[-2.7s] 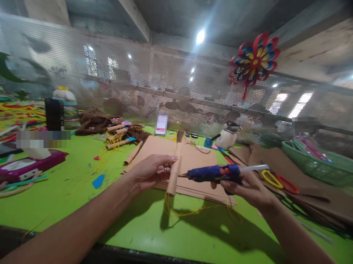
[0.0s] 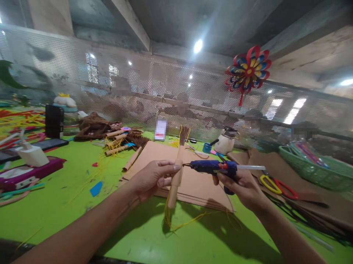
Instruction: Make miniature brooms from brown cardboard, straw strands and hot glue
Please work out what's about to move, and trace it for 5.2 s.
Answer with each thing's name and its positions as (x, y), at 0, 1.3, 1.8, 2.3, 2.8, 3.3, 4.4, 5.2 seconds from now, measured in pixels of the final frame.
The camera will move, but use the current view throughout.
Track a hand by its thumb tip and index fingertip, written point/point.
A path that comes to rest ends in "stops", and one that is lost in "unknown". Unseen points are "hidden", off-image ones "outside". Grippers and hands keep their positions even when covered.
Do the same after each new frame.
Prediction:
miniature broom with cardboard handle: (178, 172) (178, 173) (177, 170) (175, 161) (172, 153) (171, 156) (170, 158) (167, 158)
blue hot glue gun: (216, 168) (217, 169) (214, 165) (214, 175) (215, 190) stops
left hand: (182, 168)/(182, 167) (182, 168)/(181, 168) (180, 169)/(180, 166) (179, 165)/(182, 163) (178, 161)/(178, 159) (179, 163)/(178, 159) (178, 165)/(176, 156) (177, 164)/(170, 150)
right hand: (219, 177)/(217, 185) (219, 177)/(217, 184) (212, 171)/(212, 173) unknown

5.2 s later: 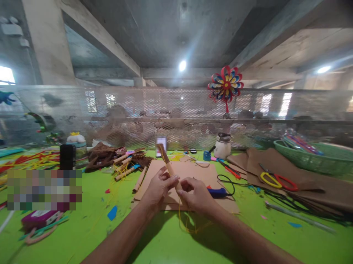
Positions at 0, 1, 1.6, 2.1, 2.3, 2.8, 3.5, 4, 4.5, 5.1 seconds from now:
miniature broom with cardboard handle: (172, 173) (170, 175) (176, 175) (178, 177) (178, 176) (169, 171) (173, 172) (167, 171) (165, 169) (166, 173)
left hand: (180, 177)/(173, 165) (175, 176)/(172, 169) (182, 185)/(181, 183) (183, 183)/(185, 182) (183, 182)/(185, 180) (174, 174)/(172, 175) (173, 173)/(176, 173) (169, 172)/(170, 172) (167, 172)/(168, 172) (167, 173)/(167, 172)
right hand: (179, 191)/(178, 190) (177, 194)/(181, 199) (177, 190)/(183, 194) (178, 192)/(182, 198) (177, 192)/(183, 197) (174, 190)/(175, 193) (177, 190)/(175, 198) (176, 191)/(178, 202) (179, 194)/(175, 192) (178, 206)/(177, 213)

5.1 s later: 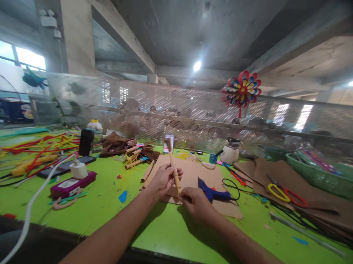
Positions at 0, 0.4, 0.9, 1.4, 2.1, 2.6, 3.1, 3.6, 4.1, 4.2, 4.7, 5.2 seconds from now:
miniature broom with cardboard handle: (174, 167) (173, 167) (171, 163) (166, 162) (165, 162) (169, 164) (169, 164) (169, 164) (180, 169) (178, 169) (179, 171) (183, 171)
left hand: (175, 168)/(175, 167) (175, 169)/(176, 167) (172, 166)/(173, 164) (170, 165)/(170, 164) (169, 164)/(168, 163) (173, 166)/(171, 165) (174, 165)/(171, 166) (174, 166)/(170, 165) (185, 172)/(183, 172) (185, 171)/(184, 172) (184, 170)/(185, 173) (189, 175)/(192, 178)
right hand: (183, 199)/(182, 206) (185, 205)/(182, 211) (184, 204)/(181, 209) (180, 195)/(179, 202) (185, 199)/(177, 187) (188, 209)/(177, 185) (187, 210)/(174, 188) (186, 189)/(186, 191) (178, 190)/(180, 199) (179, 189)/(181, 199) (185, 186)/(181, 193) (185, 181)/(183, 193)

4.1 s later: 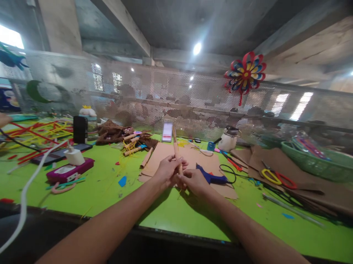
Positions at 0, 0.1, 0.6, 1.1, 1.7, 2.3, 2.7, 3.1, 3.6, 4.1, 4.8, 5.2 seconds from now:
miniature broom with cardboard handle: (178, 155) (176, 155) (177, 157) (181, 157) (179, 156) (178, 156) (181, 154) (175, 152) (172, 156) (178, 162) stops
blue hot glue gun: (210, 177) (210, 177) (210, 177) (210, 177) (210, 177) (210, 177) (210, 177) (206, 178) (201, 174) (202, 162) stops
left hand: (183, 158)/(181, 158) (183, 157)/(182, 158) (182, 157)/(183, 159) (187, 161)/(190, 164) (185, 158)/(184, 162) (184, 156)/(184, 162) (184, 159)/(186, 160) (178, 156)/(180, 156) (176, 156)/(178, 157) (181, 161)/(181, 162) (185, 161)/(183, 164) (184, 161)/(184, 164)
right hand: (176, 175)/(178, 183) (177, 174)/(179, 183) (183, 171)/(179, 178) (183, 167)/(181, 178) (180, 173)/(181, 180) (178, 174)/(177, 181) (180, 171)/(180, 178) (191, 160)/(190, 167) (207, 184)/(206, 180) (207, 169)/(204, 176) stops

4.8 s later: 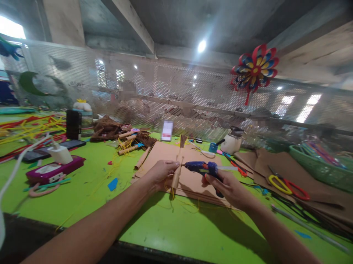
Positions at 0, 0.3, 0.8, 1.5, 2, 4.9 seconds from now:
miniature broom with cardboard handle: (178, 166) (178, 166) (179, 164) (178, 165) (177, 164) (176, 156)
blue hot glue gun: (204, 168) (204, 168) (204, 168) (201, 172) stops
left hand: (184, 164)/(182, 168) (183, 164)/(182, 167) (183, 165)/(183, 167) (183, 164)/(181, 166) (184, 164)/(181, 167) (180, 158)/(180, 159)
right hand: (206, 176)/(205, 184) (206, 177)/(205, 185) (206, 176)/(206, 184) (204, 180)/(206, 190) (204, 183)/(207, 192) (208, 181)/(204, 175)

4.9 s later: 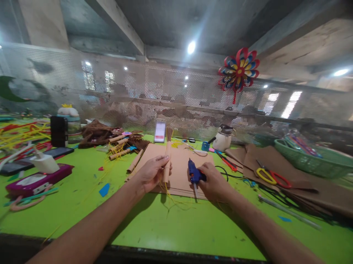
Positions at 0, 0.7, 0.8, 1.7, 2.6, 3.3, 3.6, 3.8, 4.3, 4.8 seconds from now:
miniature broom with cardboard handle: (168, 157) (170, 158) (170, 157) (171, 158) (175, 166) (185, 177) (186, 178) stops
blue hot glue gun: (194, 174) (194, 174) (194, 173) (193, 174) (201, 171) (212, 161) (216, 157) (215, 157) (213, 158) (213, 159)
left hand: (172, 159)/(171, 160) (173, 160)/(174, 159) (173, 159)/(174, 159) (174, 160)/(174, 159) (177, 172)/(175, 171) (181, 181)/(178, 184) (187, 180)/(176, 187) (184, 182)/(177, 186) (178, 183)/(179, 181) (177, 183)/(179, 182)
right hand: (200, 180)/(196, 173) (200, 180)/(196, 174) (201, 180)/(196, 174) (199, 181)/(196, 175) (209, 175)/(204, 171) (217, 169)/(213, 162) (218, 163)/(216, 156) (217, 163)/(216, 156) (214, 164)/(214, 158) (214, 166)/(213, 157)

